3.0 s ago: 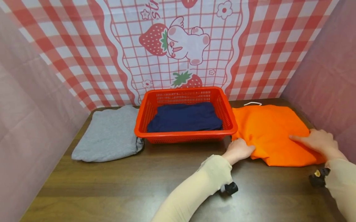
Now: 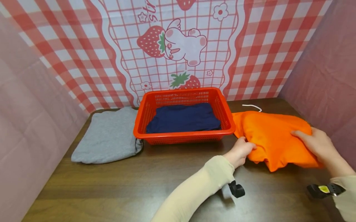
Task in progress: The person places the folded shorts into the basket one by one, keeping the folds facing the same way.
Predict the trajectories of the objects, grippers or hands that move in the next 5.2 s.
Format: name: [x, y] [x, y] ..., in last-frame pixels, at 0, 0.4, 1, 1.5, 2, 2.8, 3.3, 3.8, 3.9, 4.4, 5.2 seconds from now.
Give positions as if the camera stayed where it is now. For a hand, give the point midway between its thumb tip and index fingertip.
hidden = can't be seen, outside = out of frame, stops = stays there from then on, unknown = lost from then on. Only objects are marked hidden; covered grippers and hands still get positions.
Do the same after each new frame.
orange folded shorts: [276, 139] [279, 137] [283, 131] [284, 122] [280, 115] [270, 108] [255, 104] [239, 105] [234, 105] [215, 103] [199, 104]
left hand: [258, 143] [261, 138] [270, 133] [264, 124] [259, 120] [252, 112] [239, 109] [223, 103] [219, 102] [203, 102] [187, 97]
right hand: [299, 132] [303, 127] [304, 118] [301, 106] unknown

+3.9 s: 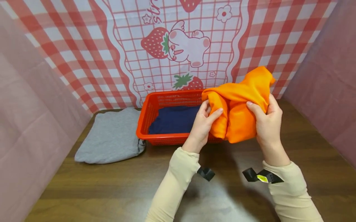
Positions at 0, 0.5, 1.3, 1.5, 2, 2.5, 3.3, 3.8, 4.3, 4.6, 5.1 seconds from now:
orange folded shorts: [238, 106] [219, 105] [202, 105] [195, 104] [190, 109] [188, 108] [188, 114] stops
left hand: [223, 103] [206, 103] [190, 98] [183, 97] [176, 100] [170, 99] [166, 106] [166, 115] [171, 107] [168, 102] [169, 108]
right hand: [253, 96] [234, 96] [219, 94] [213, 93] [208, 97] [212, 94] [214, 100] [210, 110] [206, 103] [204, 104] [205, 108]

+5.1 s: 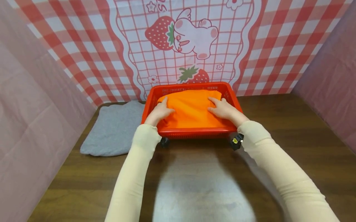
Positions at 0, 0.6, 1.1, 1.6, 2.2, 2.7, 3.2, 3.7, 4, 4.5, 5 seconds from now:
left hand: [174, 103] [182, 110] [182, 113] [180, 118] [173, 116] [170, 113] [167, 110] [153, 109] [139, 115] [122, 118] [117, 119]
right hand: [211, 103] [207, 106] [208, 110] [211, 116] [213, 116] [208, 115] [207, 117] [198, 119] [191, 121] [185, 125] [178, 134]

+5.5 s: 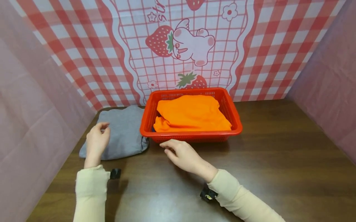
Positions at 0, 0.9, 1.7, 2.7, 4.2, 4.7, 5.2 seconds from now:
gray folded shorts: [116, 134] [116, 134] [116, 134] [120, 135] [124, 139] [122, 139] [120, 139]
left hand: [112, 125] [105, 128] [102, 138] [103, 138] [113, 140] [114, 138] [112, 136]
right hand: [166, 147] [158, 146] [155, 146] [148, 147] [144, 146] [138, 142] [131, 141]

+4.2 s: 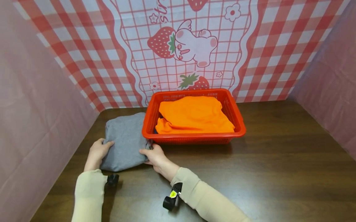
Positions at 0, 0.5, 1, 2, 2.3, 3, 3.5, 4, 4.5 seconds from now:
gray folded shorts: [125, 142] [124, 142] [121, 142] [113, 133] [116, 129] [123, 124] [127, 119] [140, 117] [152, 113]
left hand: [115, 141] [116, 140] [114, 138] [101, 129] [103, 127] [109, 121] [112, 116] [128, 111] [140, 108]
right hand: [146, 147] [140, 144] [133, 143] [126, 137] [130, 133] [141, 126] [146, 122] [161, 119] [172, 114]

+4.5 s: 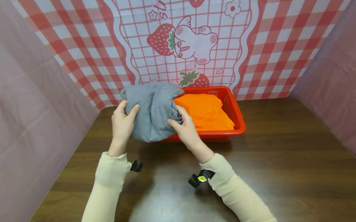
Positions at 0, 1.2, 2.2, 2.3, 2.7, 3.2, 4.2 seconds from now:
gray folded shorts: [151, 110] [176, 102] [189, 103] [190, 103] [191, 108] stops
left hand: [140, 105] [166, 99] [183, 101] [183, 102] [186, 105] [182, 105] [175, 113]
right hand: [172, 112] [195, 105] [207, 106] [207, 106] [206, 109] [215, 106] [218, 112]

